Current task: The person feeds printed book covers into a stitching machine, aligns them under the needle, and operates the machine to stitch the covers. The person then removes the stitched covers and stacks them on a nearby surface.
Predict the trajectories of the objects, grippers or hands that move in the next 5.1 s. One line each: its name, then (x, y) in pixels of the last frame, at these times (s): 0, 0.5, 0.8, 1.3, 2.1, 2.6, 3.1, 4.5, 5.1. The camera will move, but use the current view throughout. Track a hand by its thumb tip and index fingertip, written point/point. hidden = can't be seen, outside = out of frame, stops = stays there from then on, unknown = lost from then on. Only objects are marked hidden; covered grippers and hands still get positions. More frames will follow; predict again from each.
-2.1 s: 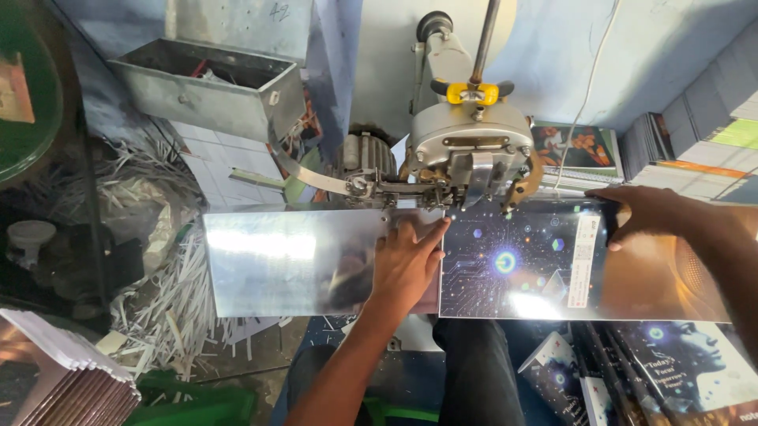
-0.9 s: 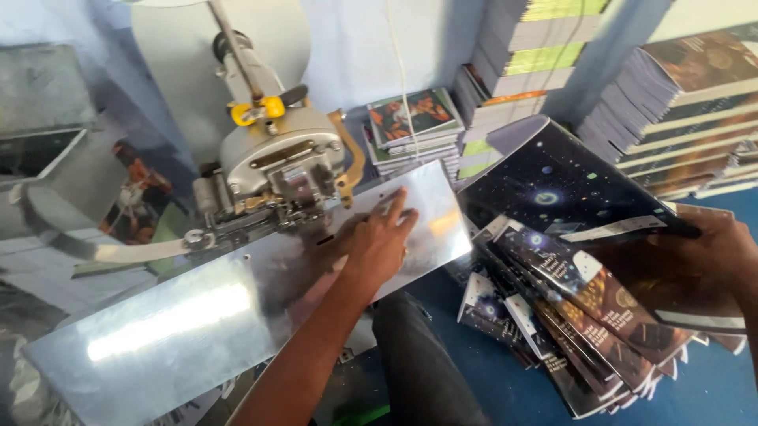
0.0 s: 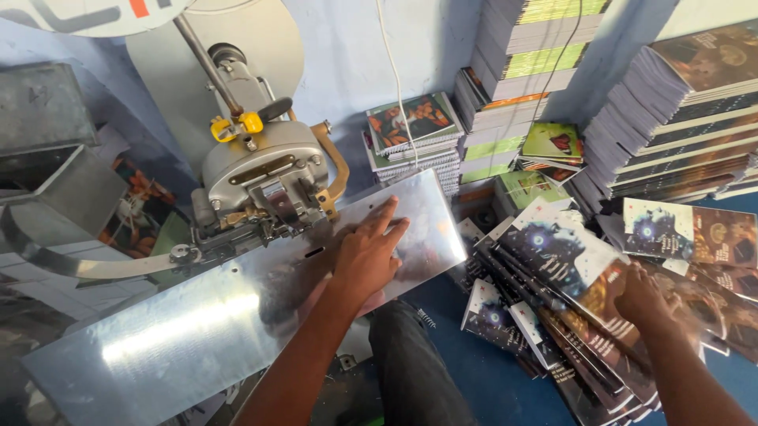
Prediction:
long glossy blue and brown booklet: (598, 284) (656, 266) (648, 281) (648, 281) (648, 281) hidden hidden hidden hidden
left hand: (397, 264)/(406, 223) (398, 266)/(405, 223) (394, 263)/(400, 226) (325, 286)/(326, 275) (179, 337)/(175, 332) outside/(16, 423) outside outside outside
right hand: (622, 292)/(633, 256) (614, 264)/(635, 234) (568, 227)/(588, 193) (435, 228)/(435, 191) (237, 305)/(209, 286) (138, 327)/(103, 303) (123, 330)/(89, 303) outside outside

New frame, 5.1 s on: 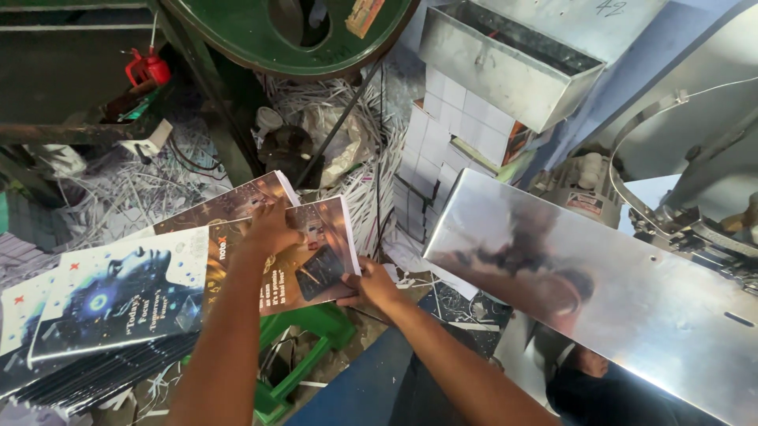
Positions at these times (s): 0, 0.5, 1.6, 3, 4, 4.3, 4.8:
left hand: (305, 242)/(283, 195) (306, 245)/(292, 201) (307, 243)/(293, 212) (306, 248)/(298, 207) (309, 241)/(301, 200) (307, 241)/(300, 211) (308, 240)/(297, 211)
right hand: (344, 276)/(343, 262) (347, 276)/(344, 262) (350, 279)/(346, 268) (353, 281)/(350, 264) (354, 278)/(360, 255) (352, 280)/(361, 241) (352, 280)/(352, 267)

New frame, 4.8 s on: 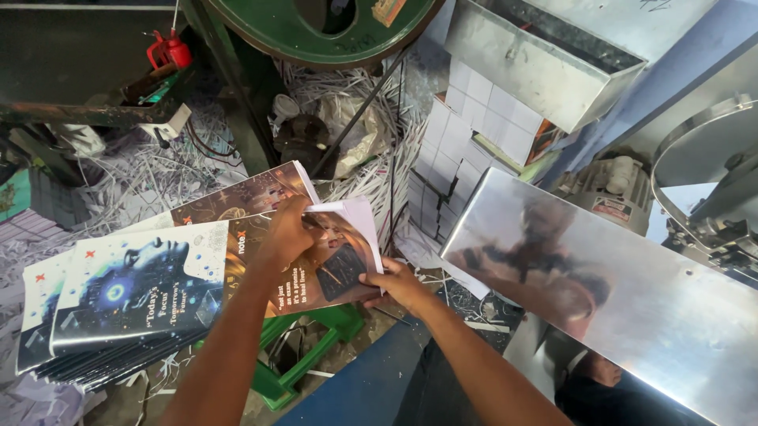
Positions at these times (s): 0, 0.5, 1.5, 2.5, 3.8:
long glossy blue and brown booklet: (225, 275) (231, 274) (266, 251) (282, 218) (278, 175)
left hand: (322, 233)/(311, 203) (303, 230)/(306, 204) (167, 220)/(148, 203) (49, 242)/(65, 226) (94, 67)/(88, 47)
right hand: (363, 276)/(364, 263) (374, 288)/(368, 289) (427, 264)/(417, 263) (443, 243)/(438, 246) (495, 227)/(480, 227)

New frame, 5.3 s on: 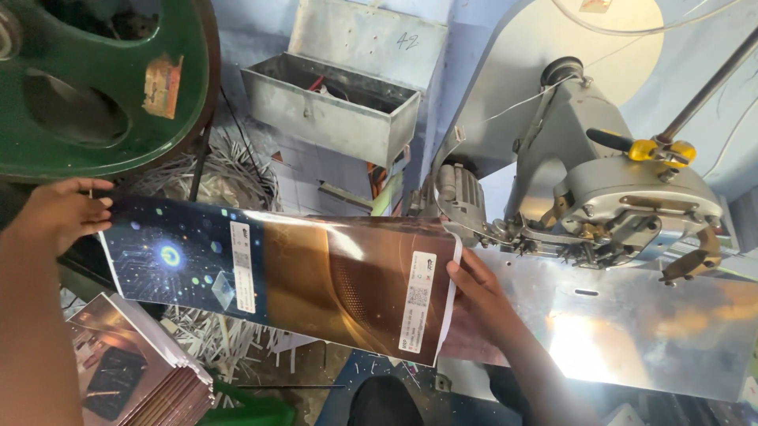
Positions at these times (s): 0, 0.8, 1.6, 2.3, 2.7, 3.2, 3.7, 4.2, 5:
long glossy blue and brown booklet: (265, 272) (338, 293) (409, 307) (441, 310) (444, 309) (452, 311) (494, 314) (503, 317) (553, 319)
left hand: (103, 206)/(108, 190) (202, 221)/(207, 208) (263, 240)/(264, 224) (294, 244)/(295, 227) (297, 243)/(300, 227) (309, 246)/(310, 227) (346, 248)/(345, 228) (355, 251)/(353, 231) (397, 255)/(388, 230)
right hand: (453, 267)/(440, 245) (501, 281)/(506, 298) (588, 294)/(598, 301) (618, 305)/(625, 265) (621, 301)/(625, 263) (630, 304)/(634, 266) (679, 308)/(679, 266) (688, 308)/(688, 268) (734, 304)/(740, 271)

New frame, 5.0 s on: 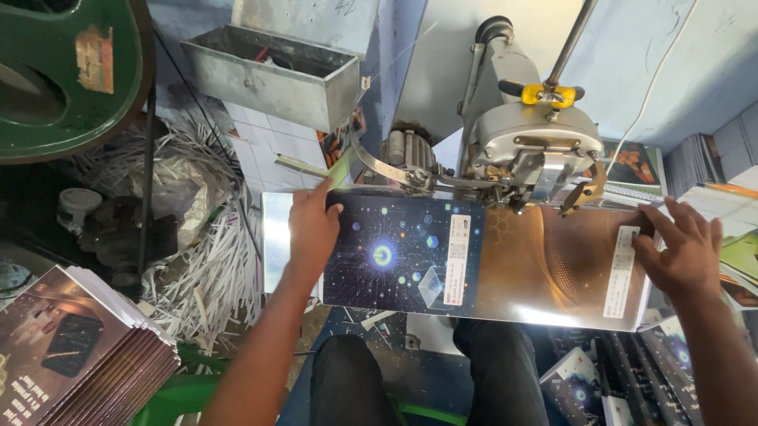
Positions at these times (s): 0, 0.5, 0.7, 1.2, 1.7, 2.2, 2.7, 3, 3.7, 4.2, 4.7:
long glossy blue and brown booklet: (481, 258) (522, 264) (529, 266) (537, 267) (576, 270) (588, 271) (630, 275) (636, 274) (648, 278) (698, 303) outside
left hand: (338, 206)/(328, 182) (377, 225)/(372, 206) (386, 230)/(383, 208) (397, 228)/(395, 208) (434, 233)/(435, 214) (448, 236)/(451, 217) (474, 245)/(480, 221) (477, 243)/(483, 219) (484, 255)/(491, 221) (482, 266)/(489, 228) (485, 269)/(490, 231)
right hand: (639, 239)/(647, 210) (536, 232)/(539, 204) (545, 235)/(550, 206) (530, 233)/(534, 201) (556, 235)/(555, 208) (537, 241)/(541, 205) (546, 244)/(543, 207) (552, 242)/(549, 211) (659, 276)/(638, 212) (715, 290)/(708, 264) outside

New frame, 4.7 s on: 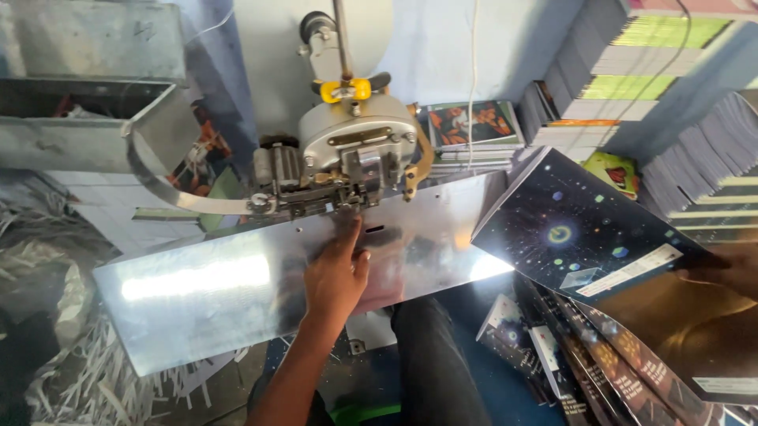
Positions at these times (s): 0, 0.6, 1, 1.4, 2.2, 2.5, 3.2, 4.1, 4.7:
long glossy blue and brown booklet: (646, 272) outside (617, 310) (623, 308) (600, 320) (600, 320) (600, 320) hidden hidden
left hand: (366, 254)/(355, 217) (363, 253)/(354, 215) (363, 253)/(352, 216) (364, 254)/(354, 217) (358, 266)/(344, 224) (315, 264)/(306, 236) (224, 304)/(205, 272) outside outside
right hand: (670, 272)/(667, 262) (675, 323)/(669, 298) (654, 318)/(643, 283) (635, 302)/(643, 267) (530, 211)/(541, 176) (461, 222)/(462, 187) (286, 265)/(266, 239) (181, 276)/(160, 242) (180, 277)/(158, 243)

